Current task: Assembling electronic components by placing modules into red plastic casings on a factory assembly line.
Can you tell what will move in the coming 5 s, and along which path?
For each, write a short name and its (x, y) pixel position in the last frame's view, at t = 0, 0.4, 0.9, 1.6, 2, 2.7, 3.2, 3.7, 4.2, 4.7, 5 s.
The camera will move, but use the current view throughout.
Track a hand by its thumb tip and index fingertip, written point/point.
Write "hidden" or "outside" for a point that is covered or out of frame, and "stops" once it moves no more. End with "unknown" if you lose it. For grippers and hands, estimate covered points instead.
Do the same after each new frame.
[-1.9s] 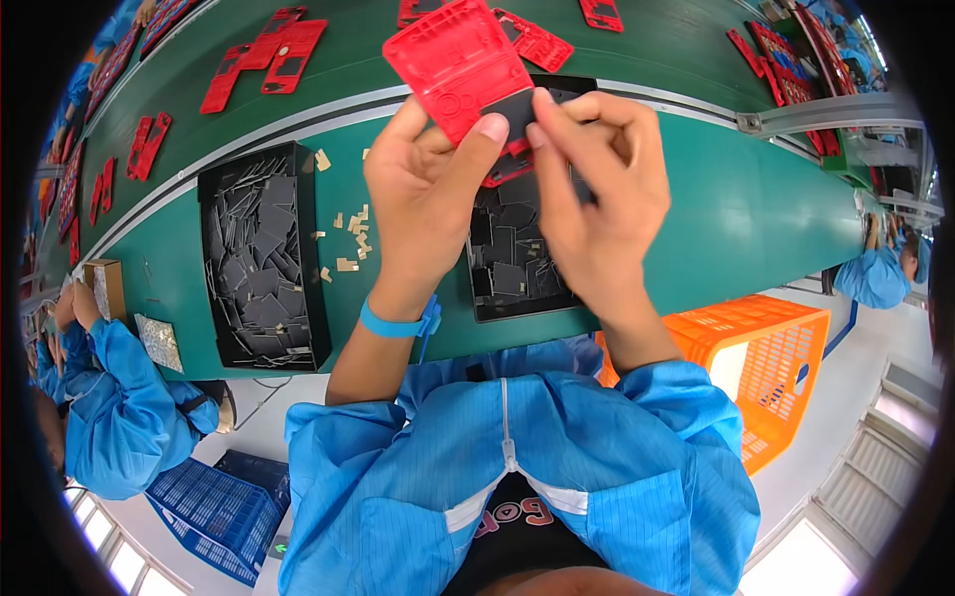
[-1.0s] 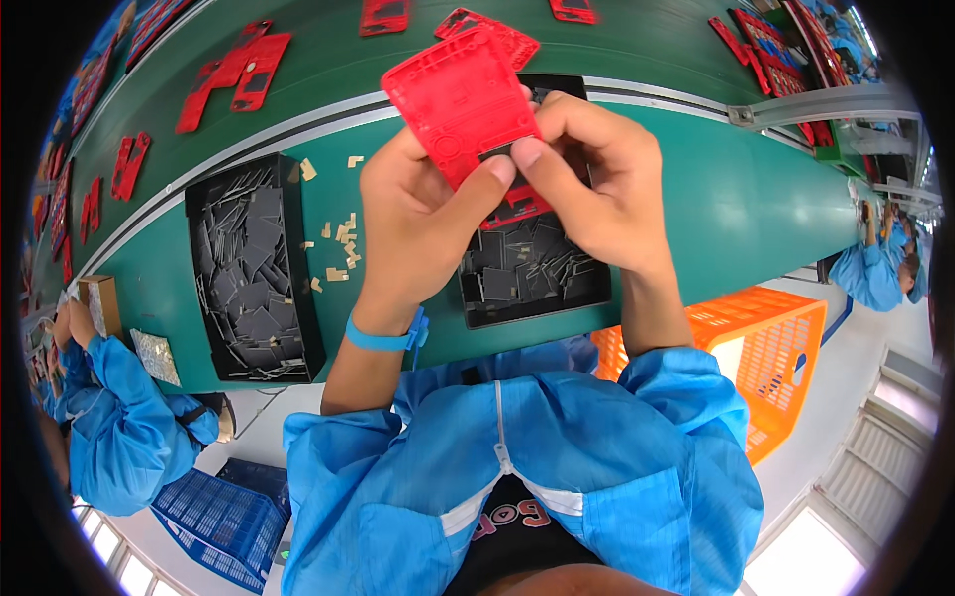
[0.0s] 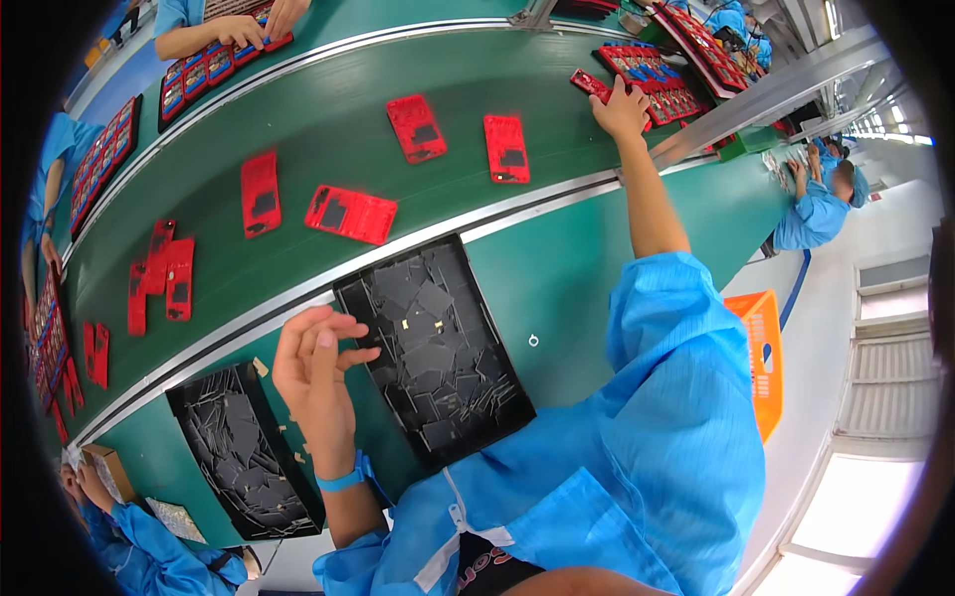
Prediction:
red plastic casing: (594, 86) (584, 92) (555, 174) (527, 293) stops
red plastic casing: hidden hidden hidden hidden (535, 269) (318, 321) (311, 335) (331, 338) (348, 324) stops
flat black module: hidden hidden hidden hidden hidden hidden (428, 322) (423, 307) (405, 331) (406, 317) (406, 334)
left hand: (323, 329)/(331, 307) (302, 334)/(312, 311) (308, 335)/(321, 309) (354, 326)/(371, 307) (419, 358)/(400, 303) (342, 340)/(335, 284) (317, 346)/(325, 301) (326, 332)/(307, 304) (332, 325)/(347, 290) (335, 336)/(342, 292) (361, 339)/(345, 293)
right hand: (594, 97)/(621, 77) (579, 100)/(597, 84) (570, 198)/(565, 173) (591, 227)/(578, 197) (529, 245)/(529, 214) (420, 300)/(421, 292) (431, 327)/(424, 311) (440, 301)/(435, 287) (435, 326)/(421, 325) (428, 322)/(420, 308) (429, 334)/(418, 327)

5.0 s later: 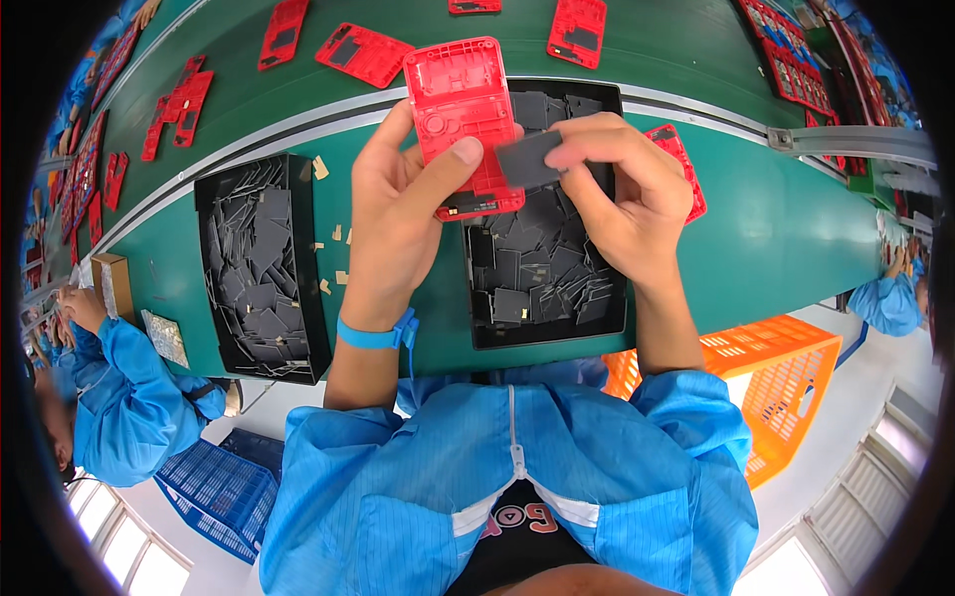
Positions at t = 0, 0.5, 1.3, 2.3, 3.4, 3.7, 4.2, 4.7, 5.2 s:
red plastic casing: (679, 170) (679, 170) (679, 170) (679, 170) (679, 170) (679, 170) (690, 165) (518, 119) (462, 105)
red plastic casing: (464, 128) (479, 122) (494, 114) (476, 114) (485, 149) (624, 31) (566, 14) stops
flat black module: (531, 159) (565, 158) (538, 142) (516, 145) (517, 185) (624, 44) (568, 26) stops
left hand: (476, 140)/(470, 90) (461, 137)/(473, 87) (491, 149)/(492, 103) (498, 163)/(480, 110) (518, 196)/(516, 143) (501, 158)/(497, 122) (477, 143)/(495, 129) (468, 144)/(470, 117) (450, 145)/(466, 100)
right hand: (557, 173)/(554, 153) (576, 166)/(566, 126) (565, 147)/(564, 118) (540, 171)/(542, 127) (530, 180)/(549, 188) (631, 41)/(626, 52) (663, 189)/(693, 150) (592, 144)/(603, 80) (574, 164)/(575, 138)

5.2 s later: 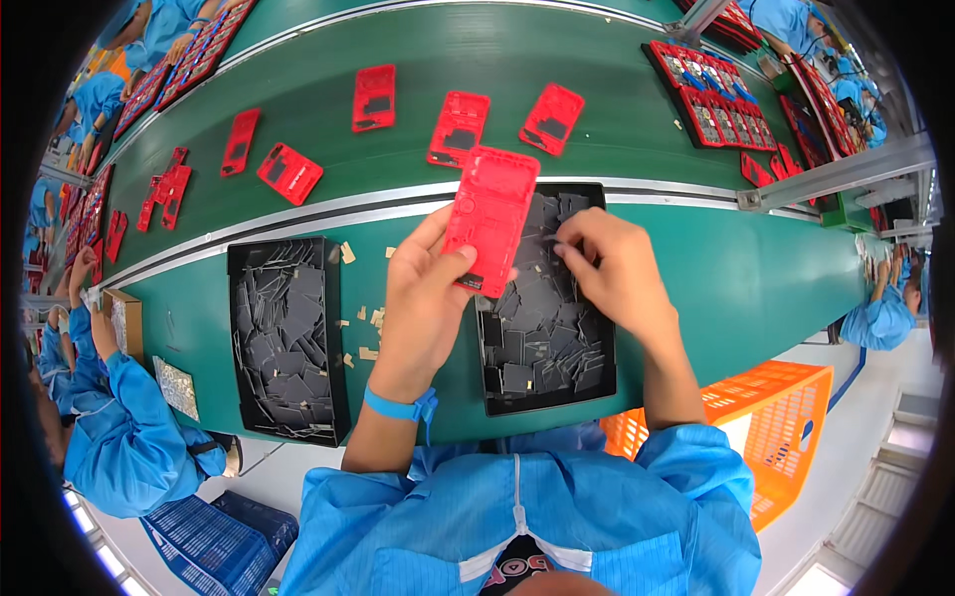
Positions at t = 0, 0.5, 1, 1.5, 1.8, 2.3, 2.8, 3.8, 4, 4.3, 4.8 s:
red plastic casing: (488, 221) (473, 214) (493, 221) (471, 213) (487, 213) (496, 217) (498, 217) (474, 222) (480, 227) (499, 230) (595, 118)
flat black module: (555, 241) (562, 236) (548, 235) (527, 236) (543, 232) (530, 241) (526, 244) (502, 255) (507, 260) (516, 265) (597, 131)
left hand: (468, 244)/(478, 203) (451, 229)/(453, 199) (484, 244)/(475, 210) (472, 240)/(455, 205) (485, 244)/(466, 207) (495, 250)/(477, 212) (495, 251)/(477, 211) (494, 262)/(472, 220) (500, 267)/(481, 226) (511, 272)/(495, 229) (494, 249)/(479, 205)
right hand: (566, 253)/(567, 231) (575, 252)/(581, 245) (544, 256)/(551, 244) (532, 266)/(521, 221) (558, 241)/(559, 212) (549, 245)/(546, 222) (546, 245)/(543, 230) (524, 263)/(526, 250) (524, 269)/(534, 266) (528, 263)/(551, 276) (611, 128)/(610, 147)

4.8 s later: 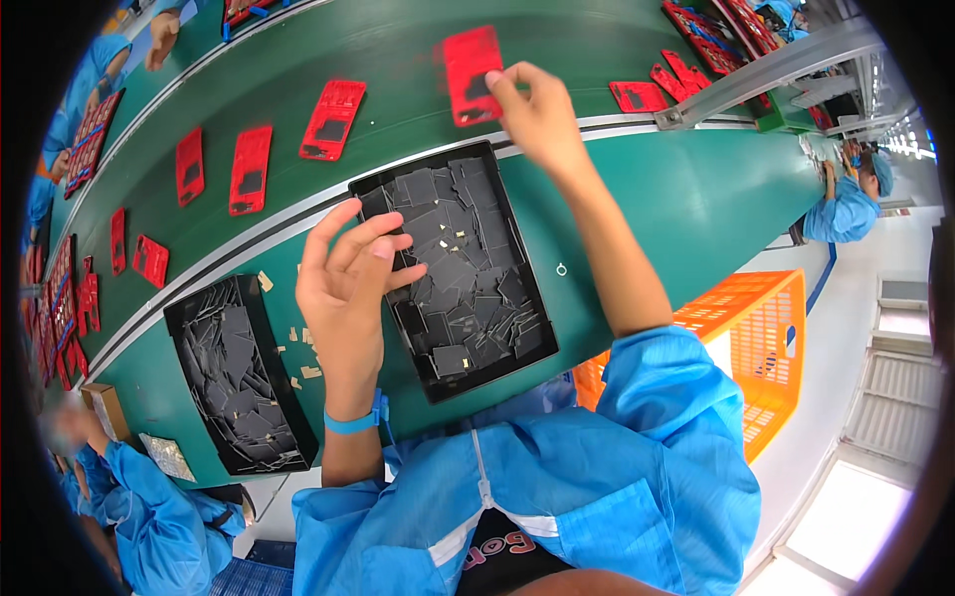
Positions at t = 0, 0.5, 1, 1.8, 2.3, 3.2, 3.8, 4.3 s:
red plastic casing: (473, 74) (445, 75) stops
red plastic casing: (670, 83) (670, 83) (667, 69) (317, 231) (277, 258) (293, 276) (313, 234) (325, 235)
flat black module: (479, 86) (452, 83) stops
flat black module: hidden hidden hidden hidden hidden (433, 226) (419, 225) (408, 223)
left hand: (380, 240)/(359, 199) (370, 237)/(367, 207) (375, 235)/(381, 212) (380, 248)/(368, 195) (277, 238)/(340, 190) (306, 231)/(337, 205) (358, 230)/(362, 196) (377, 240)/(368, 200)
right hand: (489, 80)/(495, 99) (565, 64)/(567, 55) (639, 71)/(646, 66) (399, 193)/(383, 195) (442, 236)/(425, 208) (445, 228)/(440, 218) (441, 221)/(432, 194) (432, 219)/(424, 199)

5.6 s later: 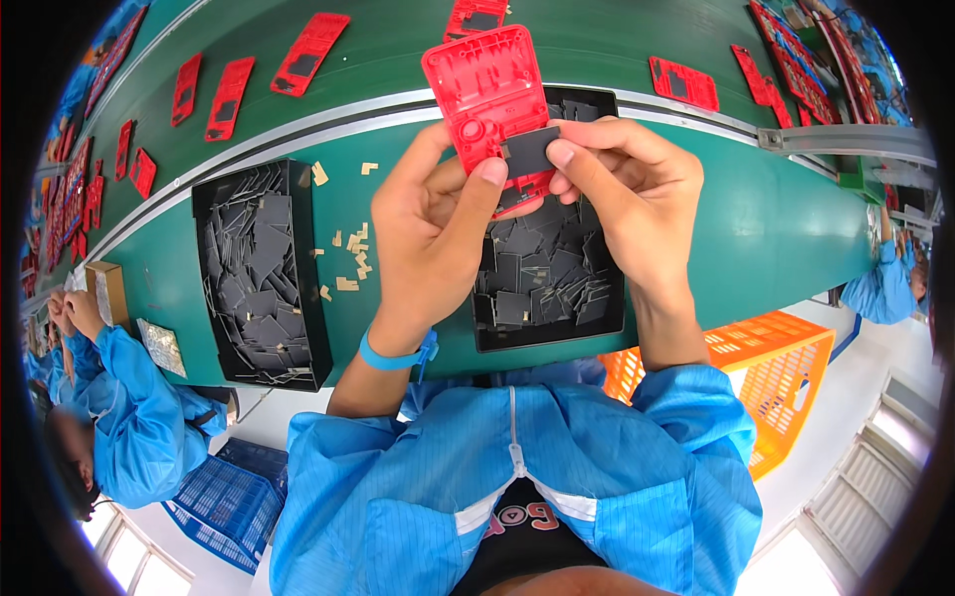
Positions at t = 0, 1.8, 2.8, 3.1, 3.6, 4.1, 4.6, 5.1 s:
red plastic casing: (492, 119) (517, 139) (607, 6) stops
red plastic casing: (749, 74) (749, 74) (726, 63) (693, 27) (461, 105) (457, 127) (458, 124) (468, 113)
flat black module: (533, 152) (534, 180) (607, 16) stops
flat black module: hidden hidden hidden hidden hidden (557, 180) (539, 116) (513, 139)
left hand: (496, 162)/(496, 117) (517, 188)/(503, 126) (483, 144)/(490, 112) (494, 148)/(507, 125) (432, 116)/(444, 109) (461, 139)/(460, 100) (462, 136)/(465, 96) (469, 144)/(459, 93)
right hand: (559, 153)/(552, 133) (537, 179)/(546, 184) (714, 55)/(734, 45) (691, 52)/(698, 9) (584, 176)/(581, 147) (573, 177)/(553, 168) (560, 119)/(546, 93) (542, 136)/(541, 112)

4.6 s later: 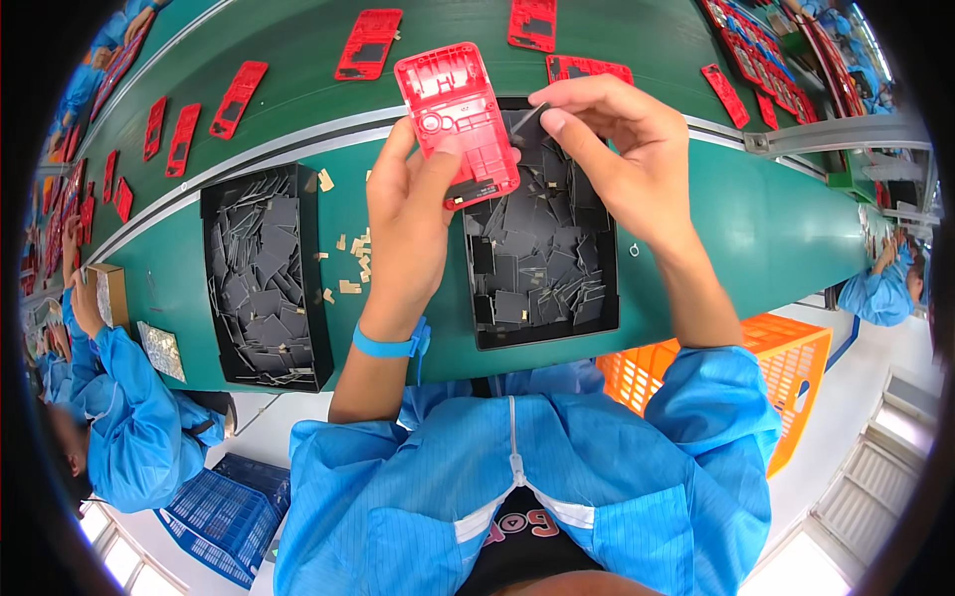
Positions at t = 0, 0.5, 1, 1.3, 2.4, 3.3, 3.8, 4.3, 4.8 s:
red plastic casing: (457, 125) (466, 115) (466, 116) (464, 117) (481, 133) (614, 24) stops
red plastic casing: (725, 95) (725, 95) (725, 95) (725, 95) (725, 95) (684, 77) (481, 117) (440, 112) (449, 113)
flat black module: (528, 119) (506, 141) (505, 141) (502, 145) (508, 170) (619, 30) stops
flat black module: hidden hidden hidden hidden hidden hidden hidden (525, 175) (566, 160)
left hand: (459, 141)/(461, 105) (465, 147)/(456, 102) (468, 149)/(459, 106) (467, 151)/(458, 109) (496, 180)/(481, 124) (461, 142)/(465, 118) (439, 131)/(456, 126) (418, 126)/(433, 116) (423, 126)/(442, 114)
right hand: (548, 123)/(534, 100) (532, 139)/(531, 118) (537, 144)/(531, 123) (531, 150)/(526, 129) (511, 172)/(534, 185) (679, 90)/(701, 62) (570, 160)/(573, 133) (535, 187)/(541, 183) (559, 138)/(570, 139)

